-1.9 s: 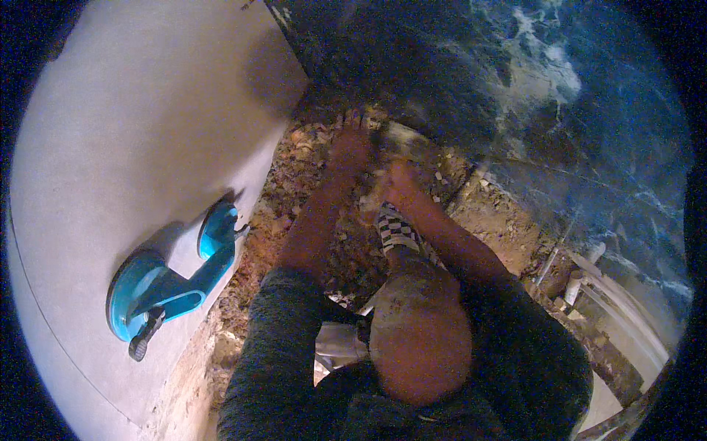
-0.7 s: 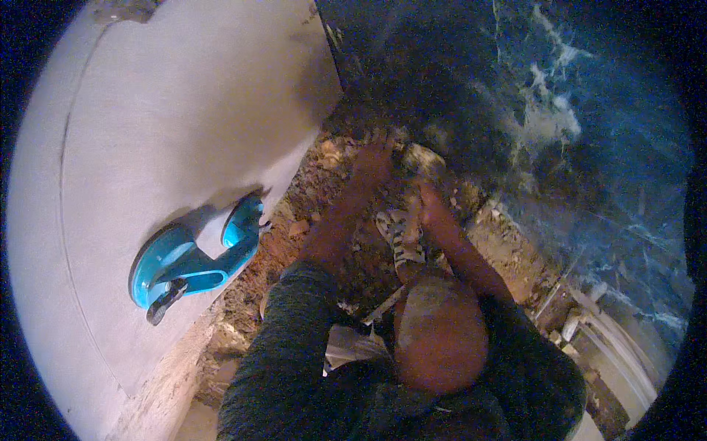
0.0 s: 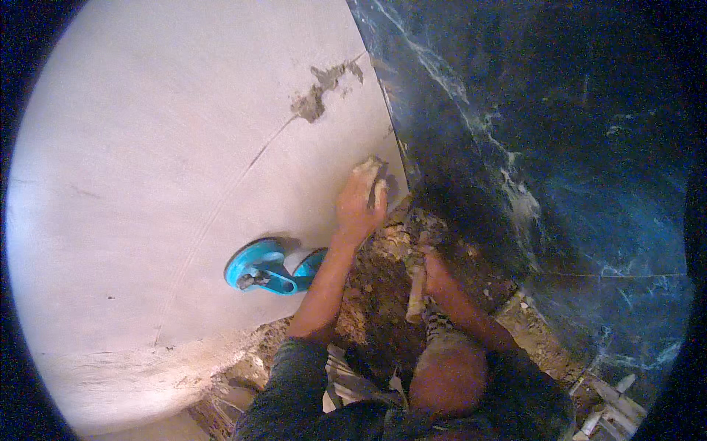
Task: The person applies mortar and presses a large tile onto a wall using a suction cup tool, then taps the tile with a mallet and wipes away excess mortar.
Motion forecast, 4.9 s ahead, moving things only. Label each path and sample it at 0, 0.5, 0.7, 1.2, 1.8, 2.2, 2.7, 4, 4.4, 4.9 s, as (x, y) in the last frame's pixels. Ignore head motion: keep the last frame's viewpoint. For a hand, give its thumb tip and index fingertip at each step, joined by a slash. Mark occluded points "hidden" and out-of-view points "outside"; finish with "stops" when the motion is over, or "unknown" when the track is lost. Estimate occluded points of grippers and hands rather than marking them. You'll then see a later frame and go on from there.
rubber mallet with wooden handle: (421, 251) (404, 228) (402, 225) (402, 174) (410, 158) (437, 252) (401, 304) (330, 298) (254, 294) (254, 282)
small dark block: (377, 182) (380, 182) (375, 182) (367, 186) (370, 188) (379, 263) (269, 351) hidden hidden hidden
left hand: (381, 191)/(374, 171) (380, 192)/(374, 170) (378, 192)/(370, 171) (374, 195)/(359, 169) (384, 189)/(366, 164) (386, 267)/(365, 240) (280, 339)/(266, 330) (207, 294)/(165, 305) (211, 293)/(169, 300) (215, 287)/(172, 297)
right hand: (418, 249)/(410, 254) (391, 235)/(383, 234) (388, 240)/(383, 239) (384, 199)/(385, 189) (413, 193)/(417, 176) (444, 263)/(444, 247) (438, 287)/(435, 270) (360, 303)/(349, 275) (284, 295)/(270, 268) (290, 285)/(270, 253)

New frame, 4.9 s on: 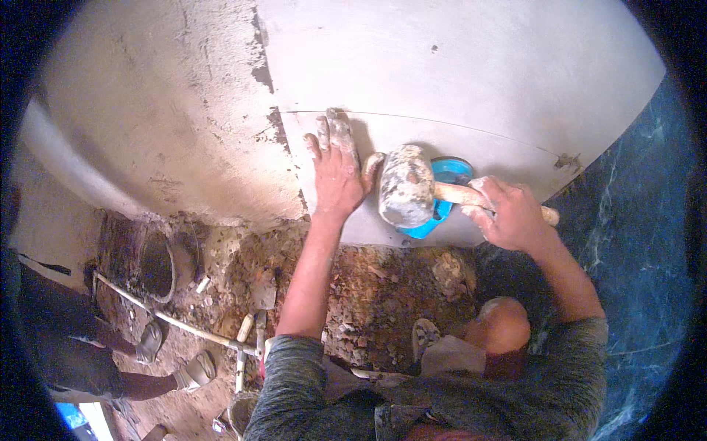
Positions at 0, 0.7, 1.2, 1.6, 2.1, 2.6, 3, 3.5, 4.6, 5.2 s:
rubber mallet with wooden handle: (437, 191) (447, 185) (473, 237) (481, 266) (476, 234) (462, 265) (437, 258) (445, 269) (453, 256) (410, 265)
left hand: (374, 159)/(340, 122) (376, 160)/(349, 134) (378, 160)/(346, 140) (380, 154)/(343, 136) (383, 153)/(347, 133) (387, 166)/(348, 150) (392, 182)/(351, 171) (394, 181)/(351, 171) stops
right hand: (471, 217)/(478, 190) (481, 206)/(488, 179) (500, 250)/(512, 226) (499, 267)/(506, 250) (490, 242)/(500, 226) (478, 269)/(484, 257) (452, 266)/(458, 261) (460, 266)/(466, 256) (466, 262)/(473, 251) (428, 277)/(431, 264)

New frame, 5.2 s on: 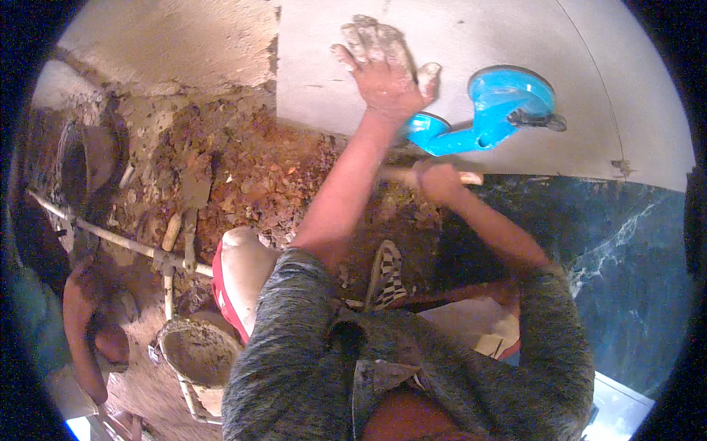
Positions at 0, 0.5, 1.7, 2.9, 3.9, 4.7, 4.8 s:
rubber mallet with wooden handle: (392, 174) (382, 191) (447, 195) (474, 81) (563, 201) (386, 176) (386, 176)
left hand: (439, 71)/(389, 27) (443, 72)/(390, 26) (409, 72)/(347, 41) (431, 67)/(408, 30) (418, 71)/(365, 36) stops
right hand: (410, 197)/(417, 182) (399, 191)/(405, 181) (462, 205)/(476, 189) (526, 134)/(553, 104) (532, 225)/(514, 222) (459, 131)/(454, 127) (457, 123)/(453, 127)

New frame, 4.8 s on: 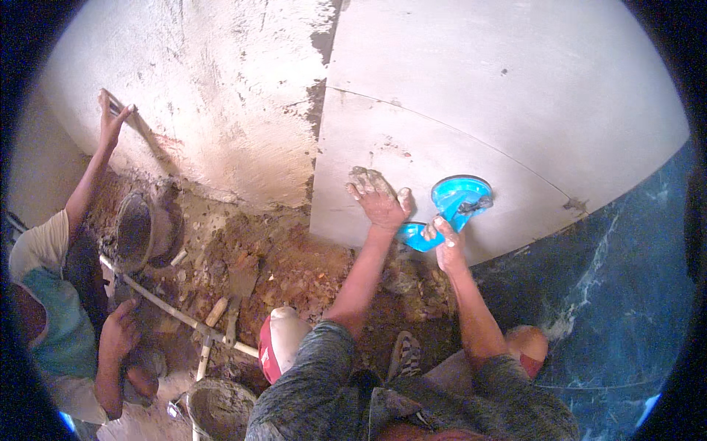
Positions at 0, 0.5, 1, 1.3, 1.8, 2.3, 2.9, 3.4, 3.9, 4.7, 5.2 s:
rubber mallet with wooden handle: (395, 277) (395, 277) (395, 277) (395, 277) (395, 277) (395, 277) (395, 277) (395, 277) (392, 290) (460, 308) (463, 296)
left hand: (408, 188)/(370, 168) (411, 191)/(374, 170) (390, 179)/(354, 167) (440, 154)/(419, 121) (438, 151)/(421, 113) (441, 154)/(419, 115) (442, 151)/(421, 114) (446, 155)/(426, 120) (444, 227)/(421, 206) (444, 225)/(442, 227) (444, 226)/(442, 227)
right hand: (438, 219)/(437, 223) (439, 219)/(438, 229) (422, 216)/(421, 217) (419, 216)/(419, 215) (452, 223)/(455, 227) (546, 186)/(550, 184) (539, 193)/(549, 190) (399, 280)/(413, 279) (378, 278)/(381, 271) (434, 321)/(440, 317) (457, 307)/(463, 305)

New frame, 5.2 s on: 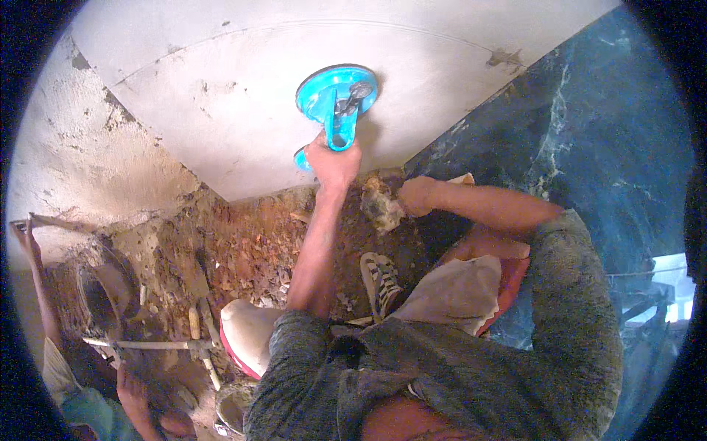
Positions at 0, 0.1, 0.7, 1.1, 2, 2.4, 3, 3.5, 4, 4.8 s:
rubber mallet with wooden handle: (401, 203) (393, 212) (378, 191) (414, 175) (388, 172) (397, 204) (421, 169) (432, 145) (373, 225) (379, 175)
right hand: (407, 211)/(413, 206) (404, 214)/(409, 208) (396, 200)/(401, 192) (417, 187)/(427, 183) (409, 184)/(420, 168) (420, 198)/(427, 180) (432, 179)/(437, 160) (434, 161)/(440, 145) (396, 211)/(403, 203) (399, 184)/(407, 180)

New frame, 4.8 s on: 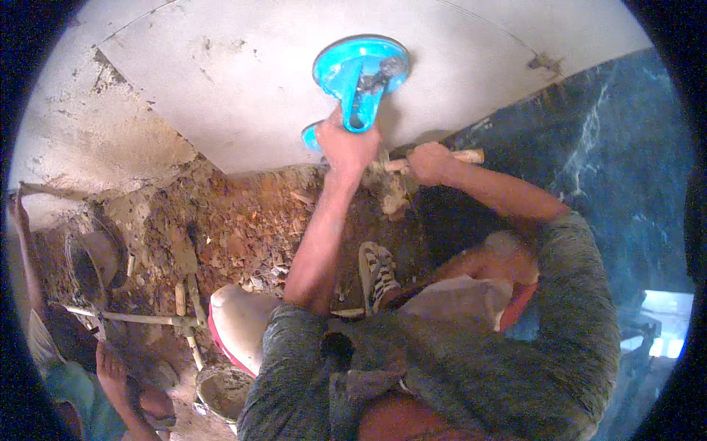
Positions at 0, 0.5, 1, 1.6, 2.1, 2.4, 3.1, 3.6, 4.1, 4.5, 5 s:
rubber mallet with wooden handle: (398, 165) (393, 191) (410, 165) (397, 192) (390, 202) (385, 212) (358, 212) (352, 203) (407, 170) (456, 142) (429, 139)
left hand: (364, 118)/(360, 112) (361, 119)/(358, 114) (360, 118)/(359, 113) (374, 103)/(355, 104) (336, 68)/(263, 44) (342, 33)/outside (305, 26)/outside (273, 26)/outside (265, 23)/outside (380, 116)/(344, 100) (371, 114)/(364, 108)
right hand: (413, 176)/(422, 173) (421, 180)/(432, 170) (428, 174)/(446, 164) (421, 195)/(426, 190) (404, 206)/(412, 199) (401, 217)/(409, 207) (383, 216)/(385, 202) (383, 222)/(400, 196) (412, 207)/(400, 202) (457, 159)/(430, 168) (439, 149)/(413, 161)

